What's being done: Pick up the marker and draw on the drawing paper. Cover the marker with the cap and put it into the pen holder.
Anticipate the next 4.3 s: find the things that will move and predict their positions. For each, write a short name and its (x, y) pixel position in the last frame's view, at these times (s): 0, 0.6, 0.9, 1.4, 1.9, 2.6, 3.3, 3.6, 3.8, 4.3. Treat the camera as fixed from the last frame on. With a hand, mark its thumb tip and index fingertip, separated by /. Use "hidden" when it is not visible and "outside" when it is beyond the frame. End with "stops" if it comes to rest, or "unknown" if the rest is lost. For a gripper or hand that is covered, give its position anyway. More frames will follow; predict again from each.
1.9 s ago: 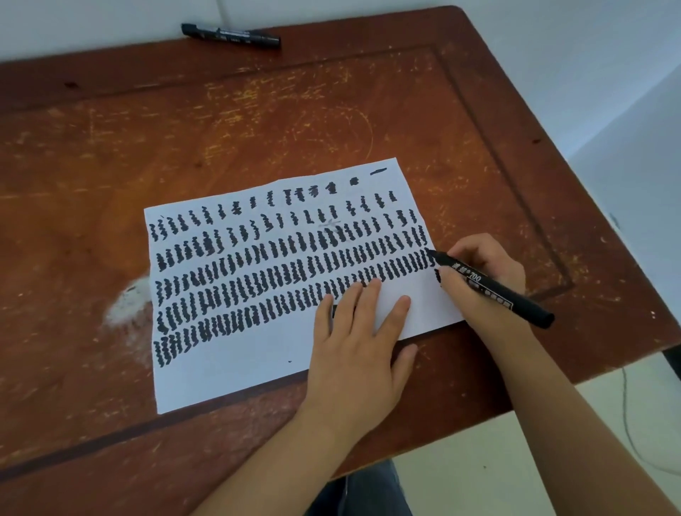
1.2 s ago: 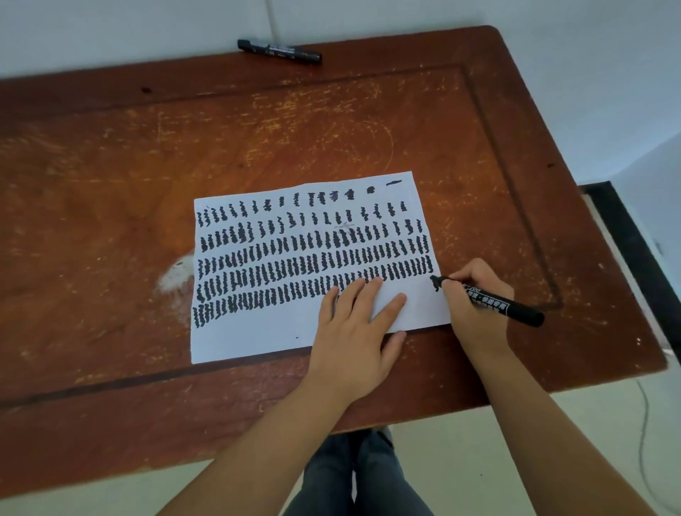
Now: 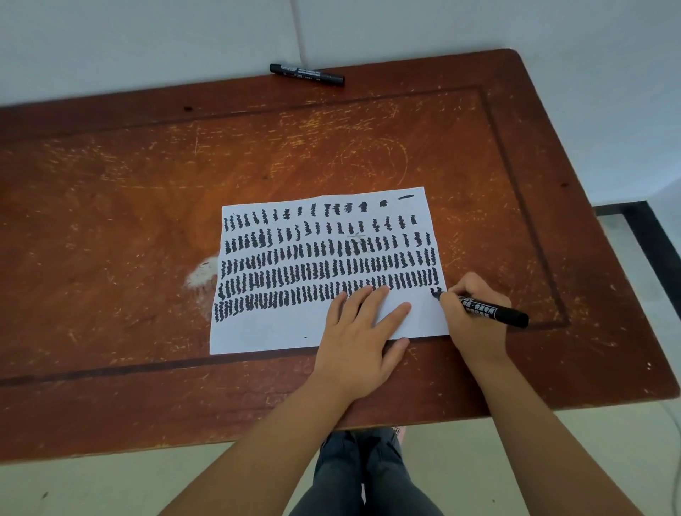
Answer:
black marker: (483, 309) (485, 309) (487, 310) (488, 306) (538, 33) hidden outside hidden hidden outside
black marker cap: hidden hidden hidden hidden (268, 131) outside (63, 7) hidden outside outside
left hand: (403, 333)/(400, 303) (404, 333)/(400, 304) (402, 334)/(400, 306) (375, 334)/(392, 309) (288, 131)/(262, 93) unknown
right hand: (446, 296)/(449, 309) (448, 300)/(452, 313) (449, 299)/(453, 311) (435, 288)/(444, 276) (427, 32)/(426, 4) unknown

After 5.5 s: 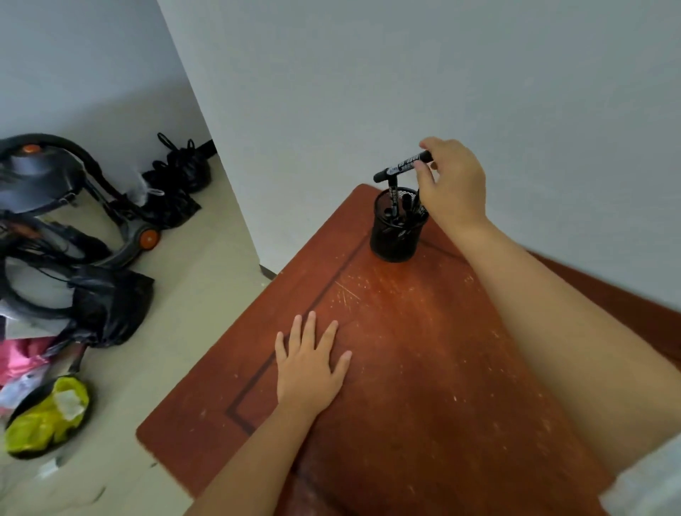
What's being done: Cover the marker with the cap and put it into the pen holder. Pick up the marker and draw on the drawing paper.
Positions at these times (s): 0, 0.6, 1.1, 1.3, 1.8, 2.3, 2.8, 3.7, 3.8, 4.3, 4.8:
black marker: (404, 166) (403, 189) hidden hidden hidden hidden hidden hidden hidden hidden hidden
left hand: (348, 344)/(334, 312) (350, 343)/(332, 312) (352, 350)/(336, 317) (387, 360)/(368, 347) outside outside outside outside outside outside unknown
right hand: (424, 159)/(425, 140) (416, 184)/(410, 155) (414, 213)/(421, 182) (523, 294)/(529, 267) outside outside outside outside outside outside unknown

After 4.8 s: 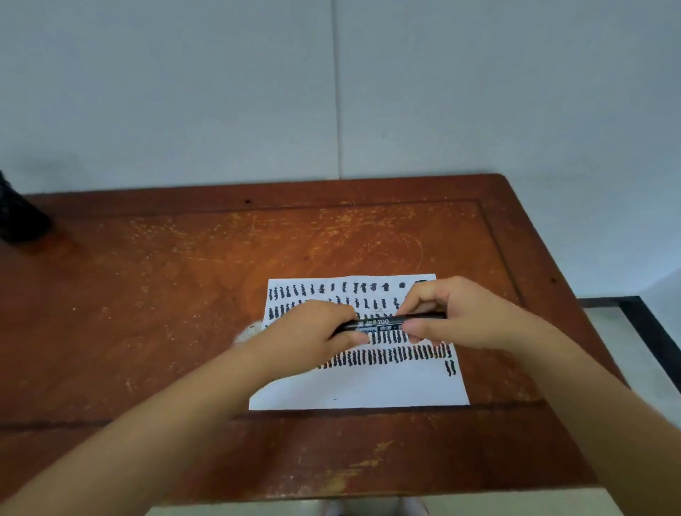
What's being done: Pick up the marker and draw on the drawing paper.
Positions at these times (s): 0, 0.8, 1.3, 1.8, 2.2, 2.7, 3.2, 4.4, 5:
black marker: (384, 323) (476, 118) (422, 147) (437, 307) (468, 369) (486, 386) stops
black marker cap: hidden (346, 229) (342, 236) (367, 336) (381, 369) stops
left hand: (370, 334)/(346, 342) (372, 225)/(346, 263) (361, 229)/(356, 254) (386, 335)/(362, 343) (395, 370)/(371, 376) (397, 371)/(373, 361) stops
right hand: (397, 326)/(396, 325) (494, 73)/(508, 131) (433, 150)/(435, 165) (428, 309)/(431, 289) (441, 345)/(435, 336) (450, 362)/(453, 359) (454, 366)/(455, 377) (454, 368)/(458, 385) (457, 370)/(460, 387)

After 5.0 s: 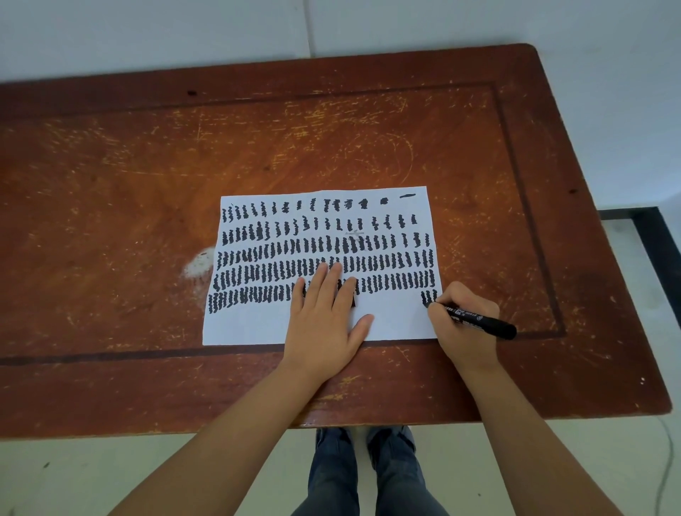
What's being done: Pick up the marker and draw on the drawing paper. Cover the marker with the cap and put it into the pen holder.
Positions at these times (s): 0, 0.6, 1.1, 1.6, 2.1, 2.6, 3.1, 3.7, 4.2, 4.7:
black marker: (476, 319) (493, 312) (634, 128) hidden hidden (110, 145) (5, 273) outside outside outside
black marker cap: (353, 300) (349, 297) (314, 142) (256, 24) hidden outside outside outside outside hidden
left hand: (369, 303)/(347, 291) (349, 288)/(342, 305) (341, 130)/(332, 70) unknown
right hand: (438, 304)/(441, 320) (443, 285)/(452, 284) (561, 101)/(512, 143) unknown

